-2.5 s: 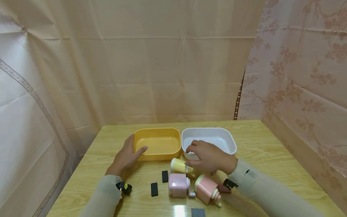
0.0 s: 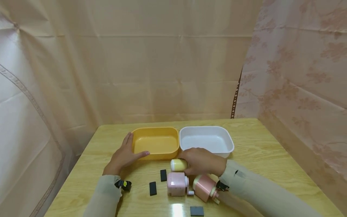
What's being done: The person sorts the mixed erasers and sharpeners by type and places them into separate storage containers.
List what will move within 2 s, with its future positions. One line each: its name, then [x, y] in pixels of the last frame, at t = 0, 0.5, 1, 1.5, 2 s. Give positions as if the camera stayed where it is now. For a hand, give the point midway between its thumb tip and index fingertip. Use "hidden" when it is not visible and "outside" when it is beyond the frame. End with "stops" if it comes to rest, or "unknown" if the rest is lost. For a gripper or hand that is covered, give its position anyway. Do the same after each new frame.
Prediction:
yellow pencil sharpener: [179, 165] [181, 163] [180, 158] [177, 153] [173, 149]
right hand: [182, 167] [184, 165] [182, 158] [179, 153] [176, 148]

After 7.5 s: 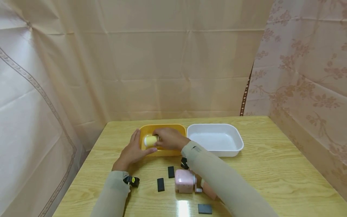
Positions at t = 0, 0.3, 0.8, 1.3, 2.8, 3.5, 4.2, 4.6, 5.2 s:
right hand: [154, 141] [156, 142] [157, 143] [156, 142] [167, 144] [173, 150] [176, 156] [178, 161] [181, 167]

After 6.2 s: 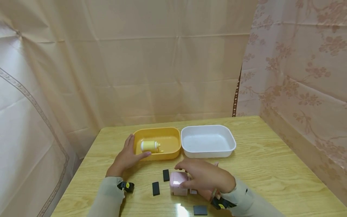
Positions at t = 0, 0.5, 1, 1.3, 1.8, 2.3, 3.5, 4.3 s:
light pink boxy pencil sharpener: [179, 183] [179, 184] [180, 183] [179, 183] [180, 184] [179, 184] [177, 180] [176, 175]

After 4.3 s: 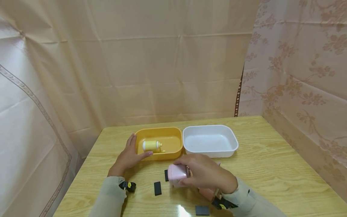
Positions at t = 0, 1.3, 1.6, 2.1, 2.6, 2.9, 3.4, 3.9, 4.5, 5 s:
light pink boxy pencil sharpener: [178, 175] [177, 164] [175, 160] [173, 152] [173, 147] [172, 144] [171, 138] [170, 134] stops
right hand: [176, 173] [176, 162] [174, 158] [171, 150] [171, 145] [171, 141] [169, 135] [169, 130] [169, 129] [166, 130]

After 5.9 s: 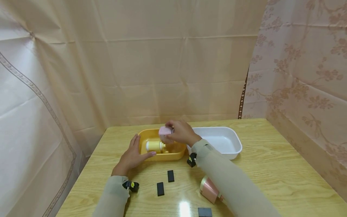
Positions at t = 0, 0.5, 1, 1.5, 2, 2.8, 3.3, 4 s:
light pink boxy pencil sharpener: [166, 134] [164, 135] [162, 136] stops

